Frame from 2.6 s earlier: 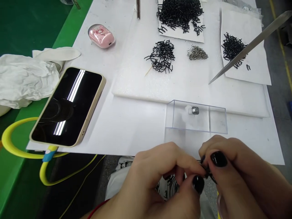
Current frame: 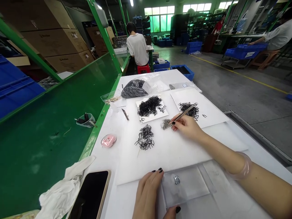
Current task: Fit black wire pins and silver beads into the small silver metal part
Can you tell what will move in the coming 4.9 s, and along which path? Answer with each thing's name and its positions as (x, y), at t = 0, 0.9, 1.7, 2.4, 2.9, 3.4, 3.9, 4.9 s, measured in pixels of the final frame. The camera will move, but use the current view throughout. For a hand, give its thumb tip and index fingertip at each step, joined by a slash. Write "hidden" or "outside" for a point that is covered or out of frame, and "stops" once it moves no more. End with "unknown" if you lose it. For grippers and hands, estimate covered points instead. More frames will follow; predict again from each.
long metal tweezers: (182, 114) (196, 137) (204, 153) (201, 139) (186, 120) (186, 119) (185, 119) (195, 162)
left hand: (165, 200)/(161, 174) (166, 203)/(165, 175) (172, 203)/(166, 174) (172, 203)/(166, 174) (173, 204)/(168, 175) (174, 205)/(167, 177) (173, 203)/(167, 176) (174, 202)/(168, 174)
right hand: (170, 121)/(169, 120) (181, 147)/(180, 150) (190, 172)/(186, 177) (189, 144)/(187, 142) (173, 124)/(174, 124) (173, 124)/(174, 124) (174, 125)/(174, 124) (190, 174)/(192, 175)

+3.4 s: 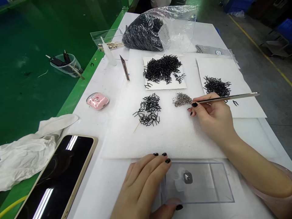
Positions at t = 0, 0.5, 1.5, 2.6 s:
long metal tweezers: (221, 99) (219, 99) (242, 179) (244, 177)
right hand: (192, 102)/(192, 102) (191, 103)/(192, 103) (213, 183)/(219, 189) (211, 186)/(216, 184)

